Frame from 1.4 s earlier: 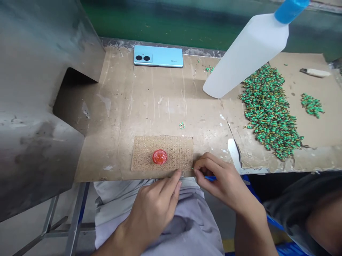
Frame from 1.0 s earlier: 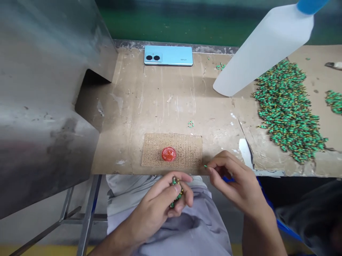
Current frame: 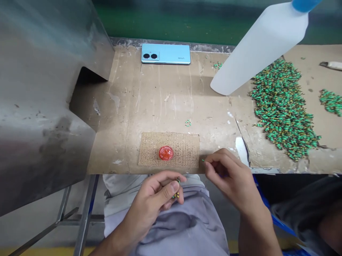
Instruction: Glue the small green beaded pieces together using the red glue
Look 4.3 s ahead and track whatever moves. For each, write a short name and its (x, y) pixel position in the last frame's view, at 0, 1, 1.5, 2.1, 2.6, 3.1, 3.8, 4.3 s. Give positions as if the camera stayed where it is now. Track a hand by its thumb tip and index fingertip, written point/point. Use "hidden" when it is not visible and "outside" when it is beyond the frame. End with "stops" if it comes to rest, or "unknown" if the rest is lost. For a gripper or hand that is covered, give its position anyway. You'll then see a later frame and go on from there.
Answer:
bunch of green and gold beaded pieces: (176, 190) (182, 192) (171, 191) (162, 193) (159, 198) (160, 203) (162, 206) (163, 208)
small green beaded piece: (204, 161) (202, 179) (192, 184) (187, 189) (177, 195) (178, 201) (181, 205) (184, 209)
left hand: (182, 179)/(187, 180) (189, 183)/(187, 186) (181, 184)/(178, 187) (189, 199)/(177, 195) (195, 207)/(172, 194) (198, 217)/(176, 201) (202, 219)/(181, 209) (200, 218)/(183, 216)
right hand: (207, 162)/(207, 168) (202, 179)/(206, 186) (192, 183)/(194, 191) (186, 188)/(191, 195) (178, 194)/(183, 201) (180, 198)/(183, 208) (182, 202)/(189, 213) (185, 206)/(190, 216)

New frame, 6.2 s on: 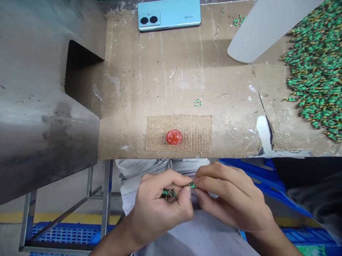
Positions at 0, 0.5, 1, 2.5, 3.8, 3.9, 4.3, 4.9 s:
bunch of green and gold beaded pieces: (168, 193) (166, 191) hidden (163, 181) (164, 167) (161, 171) (150, 173) (179, 176)
small green beaded piece: hidden hidden hidden hidden (188, 141) (182, 138) (178, 138) (214, 138)
right hand: (197, 187)/(192, 187) (194, 186)/(191, 187) (265, 133)/(263, 136) (206, 152)/(203, 152) (193, 144)/(191, 150) (188, 139)/(186, 144) (183, 136)/(183, 141) (219, 140)/(219, 146)

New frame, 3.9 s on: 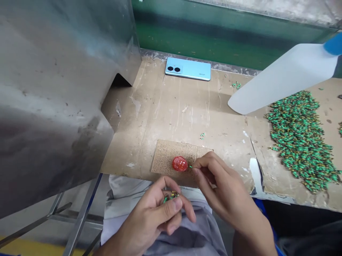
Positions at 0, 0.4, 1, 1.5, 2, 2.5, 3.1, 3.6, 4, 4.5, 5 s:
bunch of green and gold beaded pieces: (169, 197) (158, 198) (181, 205) (186, 202) (192, 198) (186, 204) (172, 206) (173, 209) (175, 213) (176, 214) (177, 214)
small green beaded piece: (191, 167) (186, 166) (217, 172) (211, 177) (216, 177) (209, 197) (198, 210) (199, 217) (201, 222) stops
left hand: (186, 194)/(178, 195) (179, 193)/(175, 201) (194, 199)/(199, 195) (199, 197)/(204, 180) (201, 196)/(207, 189) (203, 204)/(191, 202) (196, 210)/(195, 208) (197, 216)/(198, 214) (201, 224)/(202, 222) (204, 224)/(203, 224) (200, 225)/(199, 224)
right hand: (197, 169)/(194, 174) (191, 165)/(190, 170) (222, 175)/(221, 180) (217, 177)/(214, 182) (220, 178)/(220, 184) (210, 199)/(211, 205) (199, 208)/(202, 218) (200, 212)/(201, 221) (202, 216)/(202, 224) (203, 217)/(203, 227) (202, 220)/(202, 227)

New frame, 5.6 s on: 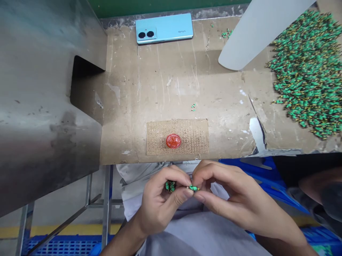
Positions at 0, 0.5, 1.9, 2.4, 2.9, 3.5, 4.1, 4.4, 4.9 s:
bunch of green and gold beaded pieces: (170, 186) (168, 188) (169, 189) hidden hidden (169, 191) (171, 187) (174, 188) (175, 193)
small green beaded piece: (194, 188) (194, 191) (190, 187) (197, 178) hidden hidden hidden hidden hidden
right hand: (193, 195)/(195, 194) (193, 196)/(195, 197) (203, 195)/(192, 197) (208, 184)/(197, 181) (299, 107)/(302, 110) (191, 110)/(189, 114) (194, 179)/(195, 185) (200, 183)/(196, 186) (205, 190)/(199, 195)

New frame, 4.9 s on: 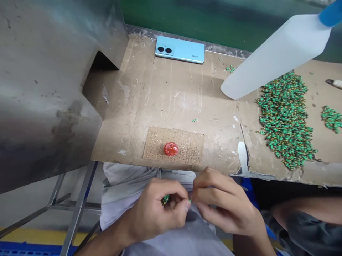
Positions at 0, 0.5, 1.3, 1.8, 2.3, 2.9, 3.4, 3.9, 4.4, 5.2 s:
bunch of green and gold beaded pieces: (166, 200) (166, 195) (166, 194) (165, 194) hidden hidden (175, 184) (170, 182) (160, 190) (157, 192)
small green beaded piece: (190, 201) (191, 197) (173, 148) (175, 149) (204, 158) (201, 156) (209, 154) (215, 164) (191, 184) (183, 192)
left hand: (188, 203)/(183, 213) (190, 198)/(185, 208) (186, 186)/(184, 198) (182, 189)/(187, 198) (186, 182)/(194, 168) (191, 178)/(195, 163) (186, 181)/(194, 177) (186, 177)/(184, 183) (190, 190)/(182, 188) (189, 194)/(184, 190)
right hand: (196, 200)/(190, 204) (194, 196)/(192, 200) (177, 148)/(178, 152) (180, 148)/(179, 153) (206, 158)/(207, 163) (205, 157)/(203, 162) (211, 156)/(212, 163) (215, 166)/(218, 173) (193, 185)/(193, 190) (188, 192)/(187, 198)

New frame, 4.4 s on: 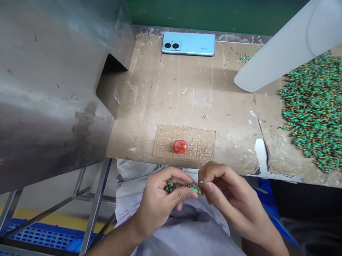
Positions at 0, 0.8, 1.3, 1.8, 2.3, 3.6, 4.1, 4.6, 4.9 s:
bunch of green and gold beaded pieces: (170, 187) (167, 189) (169, 188) (170, 187) (174, 189) hidden hidden (171, 198) (173, 196)
small green beaded piece: (202, 182) (193, 190) (194, 191) (196, 194) (200, 199) (199, 204) (200, 200) (196, 200) (196, 198)
left hand: (201, 189)/(193, 186) (200, 193)/(195, 188) (203, 195)/(195, 193) (207, 198)/(197, 194) (209, 206)/(200, 199) (213, 220)/(198, 206) (195, 202)/(204, 200) (192, 198)/(196, 211) (191, 197)/(197, 206)
right hand: (205, 184)/(205, 189) (199, 190)/(198, 197) (197, 191)/(196, 196) (198, 191)/(199, 199) (199, 196)/(200, 204) (201, 210)/(199, 213) (207, 198)/(207, 204) (201, 199)/(202, 202) (204, 199)/(200, 207)

